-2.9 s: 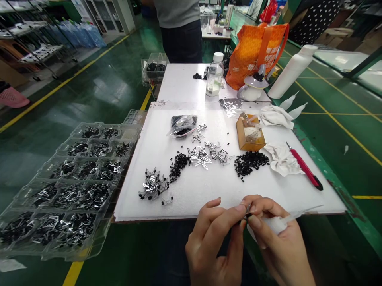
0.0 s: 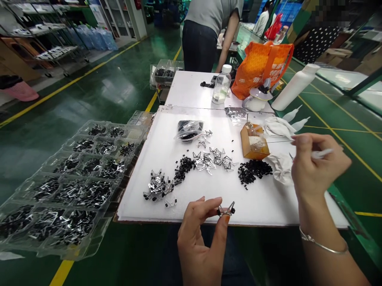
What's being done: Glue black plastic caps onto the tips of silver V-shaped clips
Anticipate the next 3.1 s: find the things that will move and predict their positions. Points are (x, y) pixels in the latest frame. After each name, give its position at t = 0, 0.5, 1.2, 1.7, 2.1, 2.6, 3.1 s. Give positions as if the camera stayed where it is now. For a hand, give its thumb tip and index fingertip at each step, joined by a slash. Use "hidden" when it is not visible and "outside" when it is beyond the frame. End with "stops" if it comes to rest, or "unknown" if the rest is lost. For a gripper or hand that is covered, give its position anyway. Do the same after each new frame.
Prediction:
white glue bottle with long nozzle: (310, 156) (273, 222) (273, 232) (280, 221) (284, 216) (285, 214) (287, 214)
silver V-shaped clip: (226, 210) (245, 214) (245, 218) (162, 194) hidden hidden hidden
black plastic cap: (233, 211) (245, 218) (247, 221) hidden hidden hidden hidden
thin metal needle tool: (284, 138) (258, 142) stops
left hand: (222, 211)/(220, 201) (228, 222)/(243, 215) (230, 225)/(244, 216) (165, 196)/(162, 188) (170, 201)/(156, 178) (176, 175)/(178, 165) (199, 166)/(200, 164)
right hand: (286, 133)/(282, 138) (244, 219)/(240, 209) (246, 220)/(243, 210) unknown

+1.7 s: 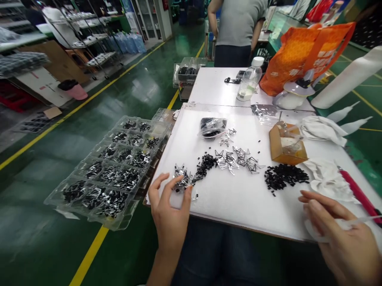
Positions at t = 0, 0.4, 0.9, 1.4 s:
white glue bottle with long nozzle: (319, 235) (321, 231) (323, 229) (326, 230)
left hand: (189, 188)/(186, 180) (192, 193)/(180, 170) (199, 169)/(202, 160) (221, 163)/(223, 161)

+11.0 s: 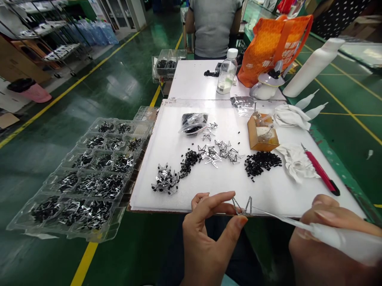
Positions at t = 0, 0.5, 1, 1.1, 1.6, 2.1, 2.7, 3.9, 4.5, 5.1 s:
white glue bottle with long nozzle: (349, 242) (349, 245) (352, 238) (338, 207) (212, 161) (205, 160) (257, 197) (271, 211) (273, 220) (272, 217)
silver V-shaped clip: (242, 209) (242, 208) (241, 207) (238, 206) (205, 206) (203, 206) (209, 196) (235, 201) (244, 206) (248, 205)
black plastic cap: hidden hidden hidden hidden hidden hidden hidden (258, 202) (250, 212) (246, 211)
left hand: (242, 215)/(236, 197) (242, 214)/(235, 196) (241, 211)/(234, 195) (236, 208)/(232, 193) (202, 205)/(196, 187) (198, 206)/(200, 199) (207, 196)/(207, 194) (230, 202)/(233, 199) (237, 207)/(242, 206) (242, 210)/(248, 207)
right hand: outside/(316, 224) outside/(311, 222) outside/(324, 213) (347, 204)/(306, 192) (204, 162)/(203, 163) (200, 161)/(200, 163) (249, 181)/(245, 181) (255, 200)/(259, 198) (248, 211)/(254, 212) (247, 209)/(250, 213)

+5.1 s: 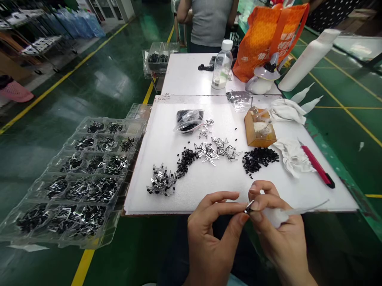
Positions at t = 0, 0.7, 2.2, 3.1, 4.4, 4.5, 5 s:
white glue bottle with long nozzle: (273, 216) (275, 216) (326, 209) (292, 159) (277, 207) (277, 211) (276, 215)
silver V-shaped clip: (249, 207) (249, 208) (231, 203) (232, 208) (227, 202) stops
black plastic cap: (247, 211) (246, 214) (227, 202) (226, 199) (219, 198) (220, 200) (222, 201)
black plastic cap: hidden hidden hidden hidden (269, 191) (272, 195) (267, 201)
thin metal needle tool: (264, 128) (264, 128) (277, 195) (265, 128) stops
left hand: (242, 211)/(249, 208) (250, 215)/(249, 212) (228, 198)/(228, 201) (226, 197)/(223, 199) (225, 198)/(228, 188) (229, 199)/(229, 190) (235, 201)/(227, 188)
right hand: (247, 209)/(250, 213) (249, 210)/(251, 213) (305, 187)/(299, 193) (262, 155)/(269, 155) (268, 189)/(261, 185) (270, 194)/(265, 190) (266, 201)/(265, 198)

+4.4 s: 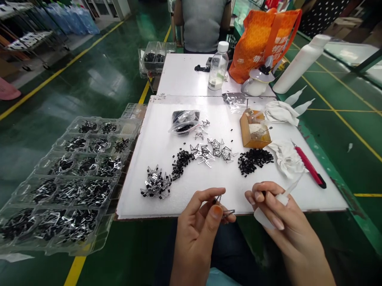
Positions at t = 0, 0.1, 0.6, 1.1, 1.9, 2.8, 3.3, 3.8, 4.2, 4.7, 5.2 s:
white glue bottle with long nozzle: (272, 210) (272, 213) (271, 218) (272, 216) (272, 219) (272, 220) (286, 136) (317, 204) (321, 200) (320, 173) (287, 184)
silver V-shaped clip: (223, 206) (224, 207) (225, 207) (230, 204) (245, 205) (238, 204) (220, 198) (226, 201) (227, 203) (227, 203) (234, 211)
black plastic cap: (214, 202) (215, 203) (217, 205) (223, 204) hidden (231, 208) (212, 199) (218, 203) (218, 204) (218, 205) (227, 217)
black plastic cap: (264, 193) (267, 197) (263, 204) (255, 200) (246, 207) (243, 205) (228, 199) (235, 202) (235, 204) (235, 205) (240, 211)
thin metal needle tool: (260, 130) (260, 130) (260, 130) (260, 130) (260, 130) (260, 130) (260, 128) (278, 193) (283, 190) (308, 157) (262, 131)
left hand: (220, 201)/(224, 191) (224, 203)/(224, 193) (231, 204)/(222, 192) (231, 206)/(226, 189) (231, 214)/(242, 201) (232, 212)/(238, 193) (220, 199)/(211, 185) (227, 202)/(221, 189) (225, 205)/(220, 191) (228, 205)/(221, 191) (226, 215)/(230, 202)
right hand: (263, 192)/(257, 187) (265, 196)/(260, 192) (262, 204)/(260, 200) (252, 197)/(255, 200) (243, 210)/(249, 210) (244, 206)/(251, 199) (261, 124)/(261, 127) (333, 180)/(311, 191) (336, 176)/(317, 186) (362, 149)/(337, 154) (262, 167)/(255, 150)

